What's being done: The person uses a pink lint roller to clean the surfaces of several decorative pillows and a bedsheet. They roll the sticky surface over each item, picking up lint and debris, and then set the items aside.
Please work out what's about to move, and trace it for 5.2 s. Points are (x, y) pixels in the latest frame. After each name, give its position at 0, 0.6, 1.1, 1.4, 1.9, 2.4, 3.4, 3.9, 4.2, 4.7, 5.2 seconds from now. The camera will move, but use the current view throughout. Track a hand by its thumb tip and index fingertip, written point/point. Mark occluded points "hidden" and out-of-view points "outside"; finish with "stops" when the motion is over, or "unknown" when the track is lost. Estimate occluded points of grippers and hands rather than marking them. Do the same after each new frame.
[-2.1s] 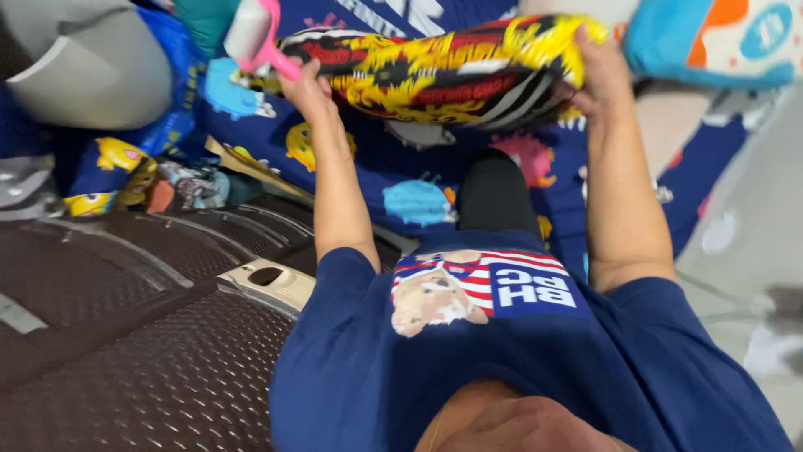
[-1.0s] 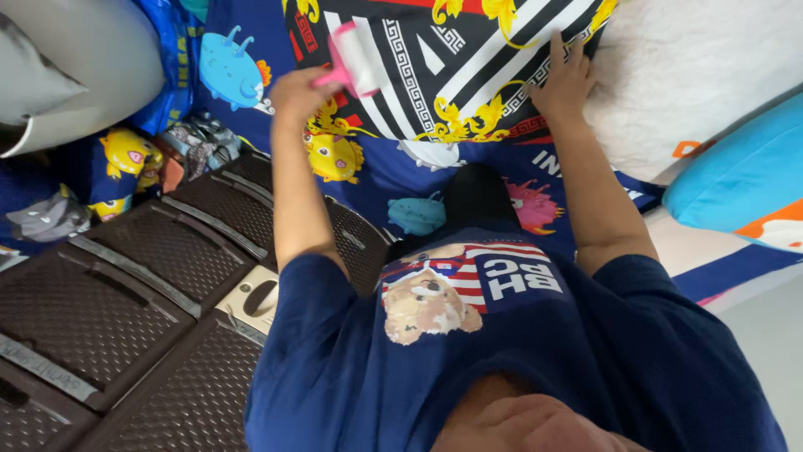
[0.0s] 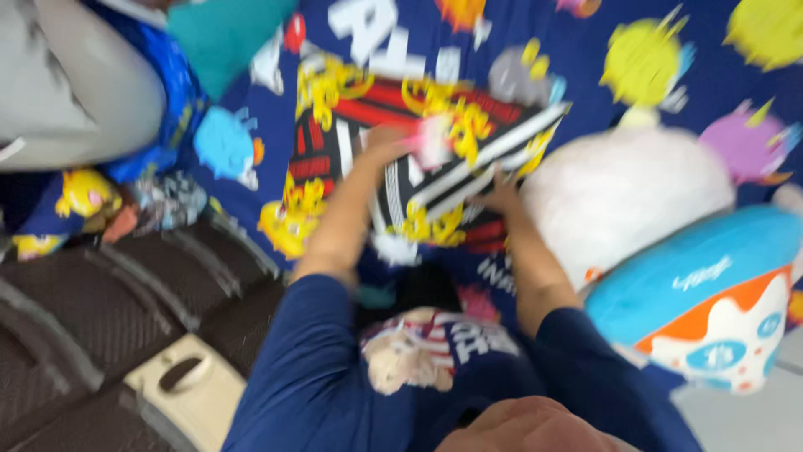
pink lint roller: (427, 142) (468, 85) (406, 123) (306, 134) (288, 116) outside outside outside outside outside (85, 74)
black, red and gold striped pillow: (414, 157) (411, 141) (397, 141) (385, 138) (330, 127) outside outside stops
left hand: (419, 141)/(402, 137) (449, 89)/(437, 82) (376, 122)/(372, 119) (294, 141)/(290, 136) (300, 137)/(289, 131) outside outside outside outside outside (110, 111)/(93, 93)
right hand: (465, 196)/(502, 148) (472, 174)/(527, 142) (478, 177)/(531, 143) (476, 170)/(533, 143) (455, 149)/(470, 150) (509, 25)/(517, 18) outside outside outside outside outside

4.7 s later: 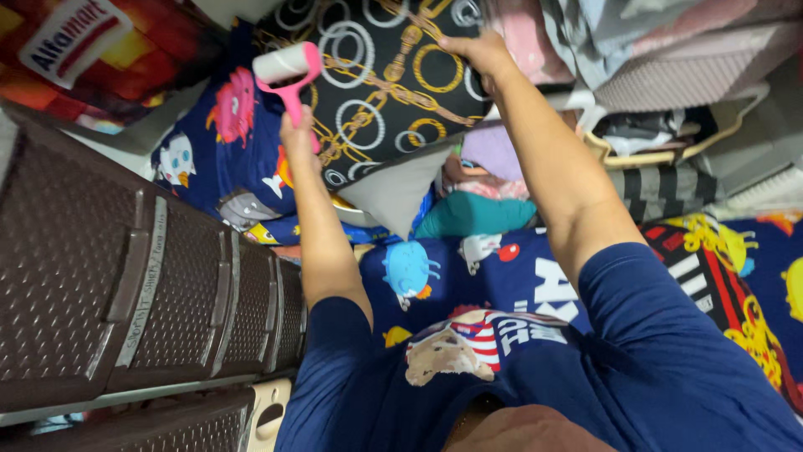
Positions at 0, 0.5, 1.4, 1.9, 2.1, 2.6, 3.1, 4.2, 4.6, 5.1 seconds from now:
pink lint roller: (289, 75) (453, 244) (574, 248) (552, 266) (693, 305) (590, 294) (538, 310) (545, 302) (664, 237) (588, 261)
black chain-and-ring patterned pillow: (383, 75) (554, 219) (624, 290) (620, 293) (616, 295) (627, 303) (627, 311) (626, 301) (677, 285) (709, 309)
left hand: (309, 108)/(306, 109) (449, 274)/(445, 254) (563, 260)/(552, 261) (560, 266)/(542, 267) (657, 300)/(646, 295) (577, 308)/(566, 308) (541, 322)/(528, 321) (540, 302)/(526, 300) (616, 240)/(608, 248) (579, 257)/(567, 261)
right hand: (446, 44)/(458, 36) (658, 254)/(654, 238) (696, 328)/(697, 327) (706, 341)/(697, 339) (713, 347)/(700, 343) (715, 350)/(699, 344) (717, 350)/(705, 348) (685, 308)/(723, 299) (721, 300)/(731, 283) (766, 340)/(781, 322)

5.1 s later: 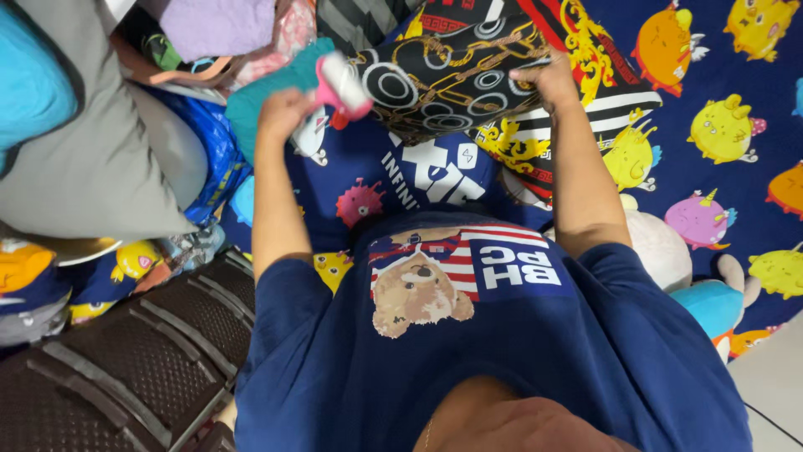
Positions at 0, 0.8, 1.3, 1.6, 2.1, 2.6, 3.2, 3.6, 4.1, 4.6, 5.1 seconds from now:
pink lint roller: (339, 88) (367, 78) (402, 93) (511, 69) (402, 103) (375, 108) (374, 76) (398, 44) (482, 1) (304, 61) (331, 101)
black chain-and-ring patterned pillow: (452, 78) (466, 119) (451, 98) (437, 76) (443, 90) (448, 94) (440, 82) (428, 87) (440, 92) (431, 85) (427, 84)
left hand: (326, 90)/(320, 101) (353, 106)/(367, 120) (377, 113)/(382, 126) (477, 86)/(466, 91) (391, 129)/(380, 132) (371, 116)/(357, 116) (365, 83)/(355, 88) (378, 54)/(367, 70) (441, 9)/(429, 15) (304, 90)/(318, 97) (335, 128)/(346, 136)
right hand: (515, 75)/(521, 47) (562, 94)/(557, 97) (534, 114)/(542, 92) (494, 134)/(527, 104) (505, 125)/(511, 115) (521, 125)/(551, 92) (502, 66)/(511, 65) (504, 65)/(511, 62) (512, 70)/(521, 61) (489, 79)/(535, 44) (480, 78)/(513, 57)

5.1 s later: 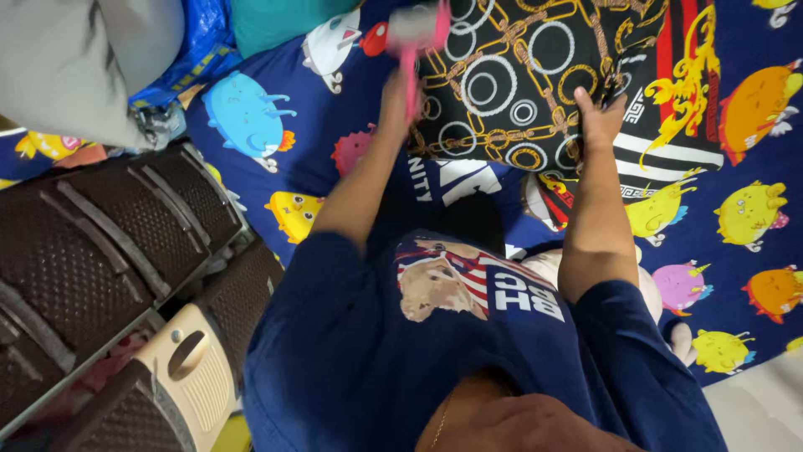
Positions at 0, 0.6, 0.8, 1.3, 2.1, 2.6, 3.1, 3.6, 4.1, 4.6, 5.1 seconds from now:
pink lint roller: (415, 36) (486, 23) (500, 8) (590, 30) (539, 161) (494, 44) (666, 132) (580, 115) (473, 40) (641, 76) (649, 117)
black chain-and-ring patterned pillow: (521, 69) (510, 78) (512, 68) (513, 63) (517, 73) (538, 93) (561, 119) (574, 130) (557, 126) (576, 129) (567, 116)
left hand: (405, 68)/(411, 82) (474, 57)/(479, 62) (496, 50)/(505, 62) (585, 38)/(584, 46) (524, 175)/(523, 176) (465, 75)/(463, 66) (628, 122)/(614, 102) (536, 107)/(532, 94) (453, 70)/(461, 62) (617, 89)/(604, 89) (615, 103)/(590, 104)
right hand: (577, 89)/(614, 83) (578, 122)/(586, 115) (579, 129)/(574, 125) (605, 145)/(565, 132) (627, 140)/(584, 122) (598, 78)/(616, 53) (646, 144)/(659, 131) (626, 150)/(645, 135) (622, 155)/(640, 139) (605, 162)/(680, 151) (648, 127)/(670, 115)

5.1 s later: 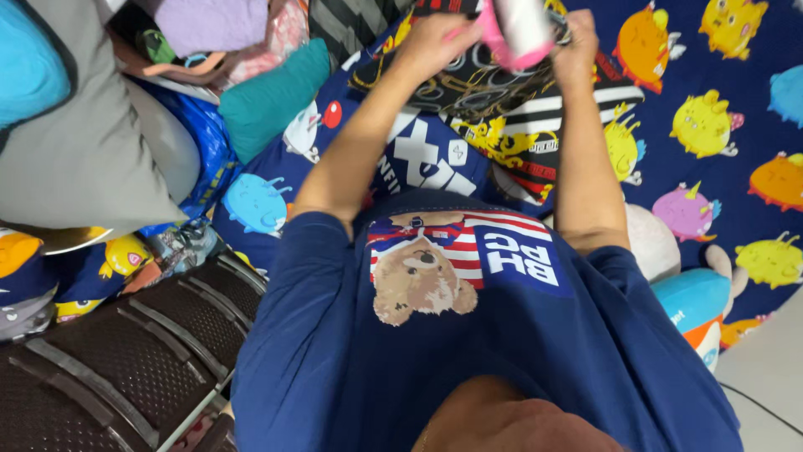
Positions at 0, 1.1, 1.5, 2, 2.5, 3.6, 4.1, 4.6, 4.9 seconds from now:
pink lint roller: (512, 30) outside outside (552, 23) (456, 91) (500, 44) (627, 108) (544, 61) (530, 62)
black chain-and-ring patterned pillow: (470, 73) (539, 67) (549, 62) (572, 53) (581, 84) (622, 94) (734, 115) (718, 202) (718, 202)
left hand: (470, 33)/(460, 48) (424, 13)/(444, 33) (411, 29)/(441, 42) (515, 35)/(524, 55) (445, 105)/(436, 109) (494, 72)/(494, 70) (612, 127)/(608, 121) (528, 95)/(528, 87) (514, 96)/(512, 87)
right hand: (545, 46)/(555, 24) (623, 52)/(617, 39) (626, 56)/(622, 39) (597, 65)/(611, 44) (634, 113)/(646, 106) (604, 163)/(622, 157) (652, 154)/(694, 141) (647, 169)/(682, 177) (528, 88)/(554, 76)

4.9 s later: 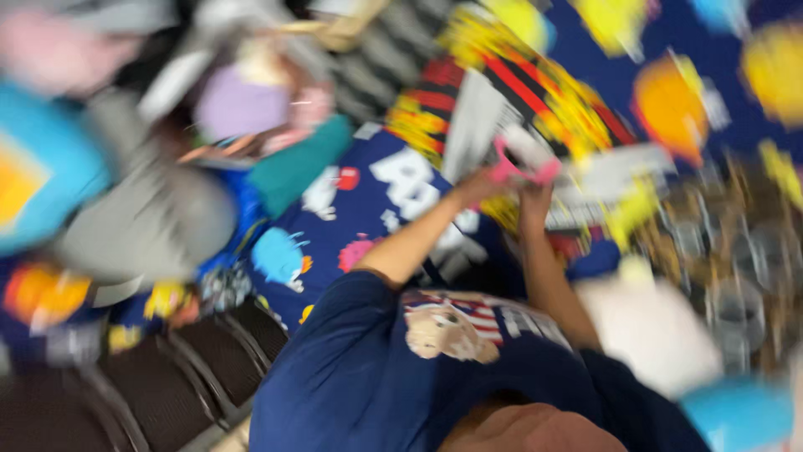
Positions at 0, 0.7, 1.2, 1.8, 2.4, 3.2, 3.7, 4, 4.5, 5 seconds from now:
pink lint roller: (523, 157) (35, 266) (117, 308) (558, 177) (556, 173) (505, 158) (458, 150) (437, 186) (433, 131) (478, 226)
blue and yellow plush pillow: (25, 176) outside (62, 227) (490, 178) (498, 196) (469, 200) (468, 186) (464, 182) (517, 154) (523, 161)
left hand: (511, 187)/(511, 179) (78, 278)/(83, 272) (125, 330)/(141, 317) (519, 189)/(515, 180) (519, 178)/(512, 171) (469, 165)/(462, 169) (438, 172)/(440, 173) (428, 197)/(428, 198) (424, 157)/(432, 163) (465, 233)/(470, 233)
right hand: (523, 180)/(548, 167) (86, 177)/(104, 155) (283, 170)/(273, 133) (560, 217)/(572, 201) (551, 230)/(566, 214) (517, 202)/(522, 182) (522, 197)/(527, 174) (520, 192)/(527, 171) (557, 191)/(563, 184) (546, 216)/(543, 210)

